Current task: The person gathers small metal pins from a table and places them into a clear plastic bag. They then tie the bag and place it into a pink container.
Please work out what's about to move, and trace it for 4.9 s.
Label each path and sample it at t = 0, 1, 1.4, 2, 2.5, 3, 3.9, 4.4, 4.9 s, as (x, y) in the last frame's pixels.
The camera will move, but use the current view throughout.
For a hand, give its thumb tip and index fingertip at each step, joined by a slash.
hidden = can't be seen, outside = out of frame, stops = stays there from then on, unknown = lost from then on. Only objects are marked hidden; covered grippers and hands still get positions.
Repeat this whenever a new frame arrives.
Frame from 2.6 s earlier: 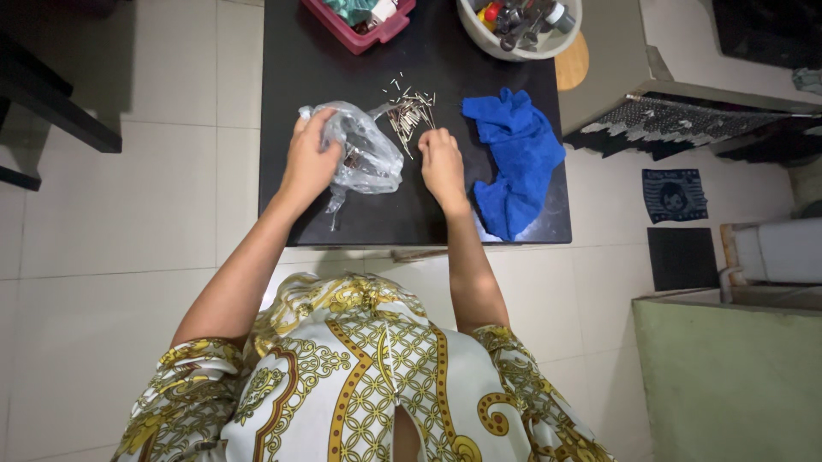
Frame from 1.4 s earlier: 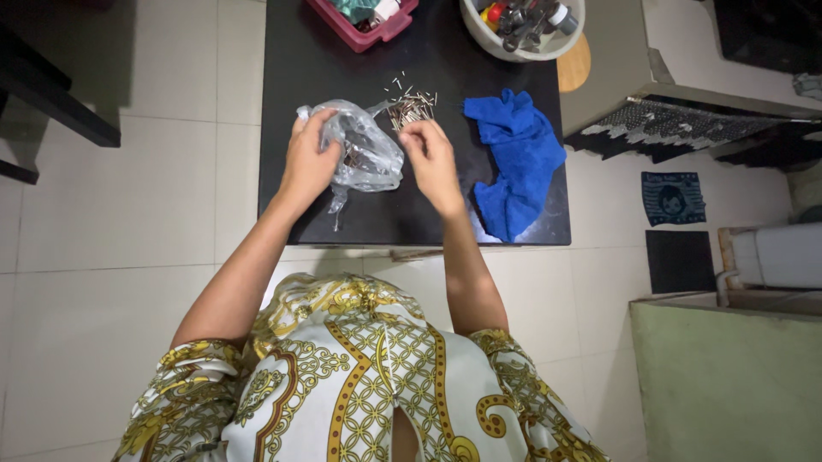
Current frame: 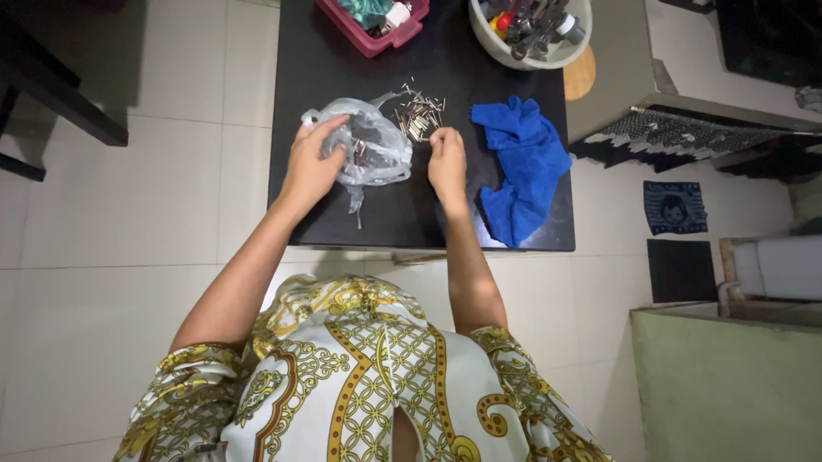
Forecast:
clear plastic bag: (362, 142) (344, 129) stops
left hand: (340, 151)/(344, 120) (321, 140)/(309, 105) stops
right hand: (438, 136)/(436, 137) (416, 123)/(418, 122) (402, 105)/(404, 97) (402, 109)/(406, 109) (408, 94)/(410, 87) (400, 91)/(402, 91) (416, 87)/(417, 85) (410, 86)/(412, 84) (408, 81)/(410, 78)

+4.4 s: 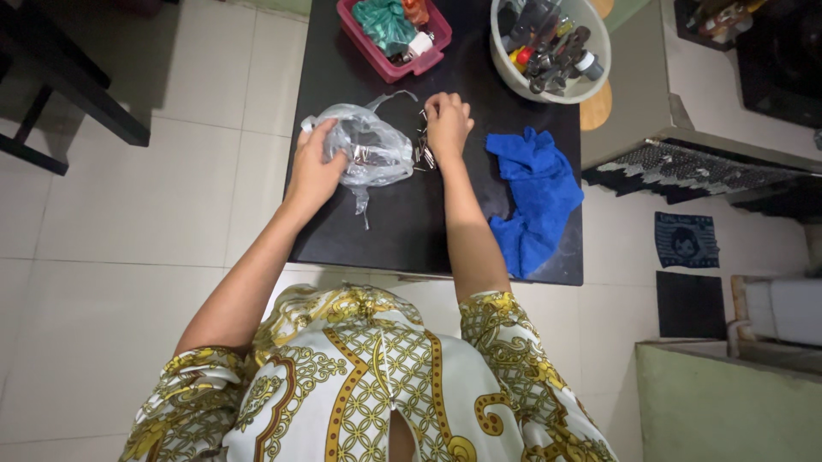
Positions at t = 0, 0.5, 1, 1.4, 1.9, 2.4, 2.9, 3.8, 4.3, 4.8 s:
pile of small metal pins: (426, 146) (426, 146) (426, 146) (426, 146) (426, 146) (426, 146) (426, 146) (440, 135) (440, 132) (435, 139)
right hand: (427, 107)/(429, 105) (426, 102)/(427, 99) (420, 108)/(421, 110) (430, 99)/(430, 93) (426, 104)/(426, 105) (426, 115)/(427, 110) (417, 112)/(418, 111) (422, 151)/(428, 147) (422, 147)/(426, 144) (424, 126)/(424, 116)

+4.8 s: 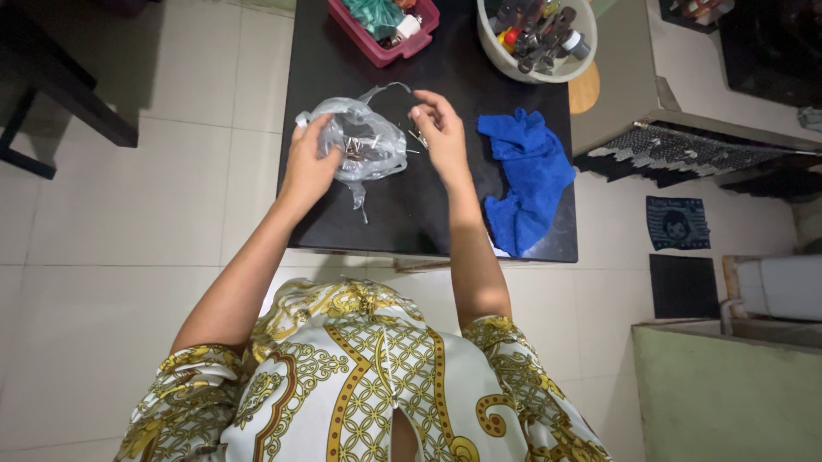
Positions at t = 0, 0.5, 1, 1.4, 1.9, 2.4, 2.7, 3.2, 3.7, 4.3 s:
right hand: (416, 113)/(415, 103) (412, 136)/(415, 129) (413, 118)/(414, 114) (411, 150)/(413, 148) (422, 117)/(417, 111) (412, 127)/(422, 120) (418, 119)/(422, 119) (409, 115)/(410, 107) (412, 113)/(414, 113) (412, 124)/(408, 112)

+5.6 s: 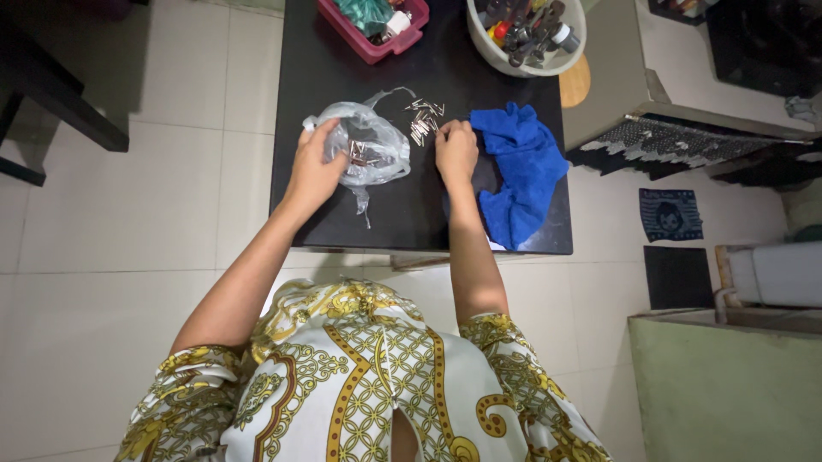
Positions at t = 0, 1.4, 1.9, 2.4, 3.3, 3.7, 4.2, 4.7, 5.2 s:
right hand: (441, 134)/(445, 134) (445, 135)/(449, 133) (443, 128)/(441, 129) (453, 113)/(455, 100) (432, 122)/(428, 121) (446, 112)/(448, 97) (439, 122)/(440, 120) (438, 114)/(436, 108) (440, 122)/(442, 123)

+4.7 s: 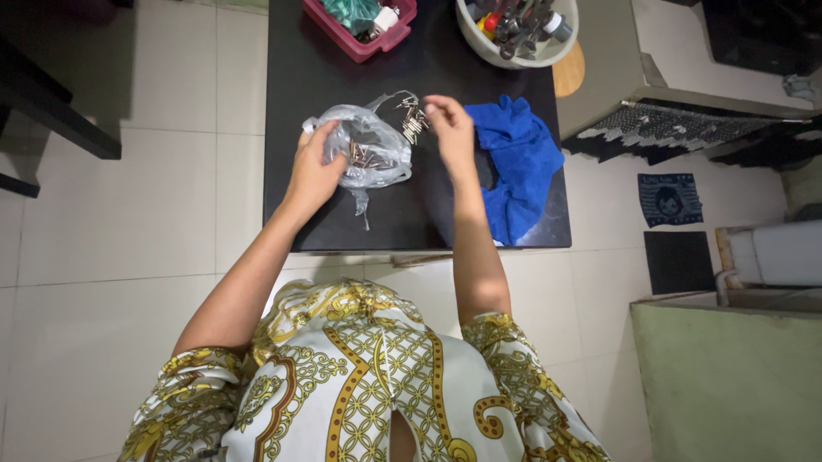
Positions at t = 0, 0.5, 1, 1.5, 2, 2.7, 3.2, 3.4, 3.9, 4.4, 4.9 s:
right hand: (430, 111)/(427, 105) (432, 119)/(434, 119) (433, 111)/(430, 109) (442, 123)/(446, 117) (414, 123)/(411, 121) (434, 104)/(435, 103) (409, 110)/(406, 106) (423, 102)/(423, 98) (413, 106)/(418, 106) (410, 101)/(409, 99) (401, 113)/(404, 109)

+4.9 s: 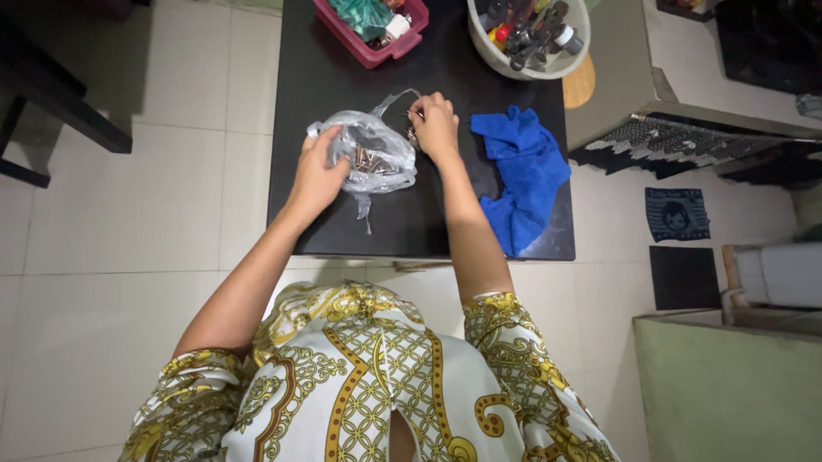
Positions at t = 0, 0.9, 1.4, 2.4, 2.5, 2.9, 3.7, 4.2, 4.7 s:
clear plastic bag: (367, 151) (319, 139) (338, 144) (362, 139) stops
left hand: (344, 160)/(338, 127) (286, 151)/(281, 114) (312, 157)/(308, 120) (339, 144)/(339, 109) stops
right hand: (411, 117)/(414, 112) (418, 112)/(426, 113) (418, 114)/(422, 113) (420, 107)/(424, 103) (420, 109)/(424, 107) (424, 100)/(422, 103) (412, 106)/(410, 105) (418, 113)/(420, 105) (406, 109)/(407, 111)

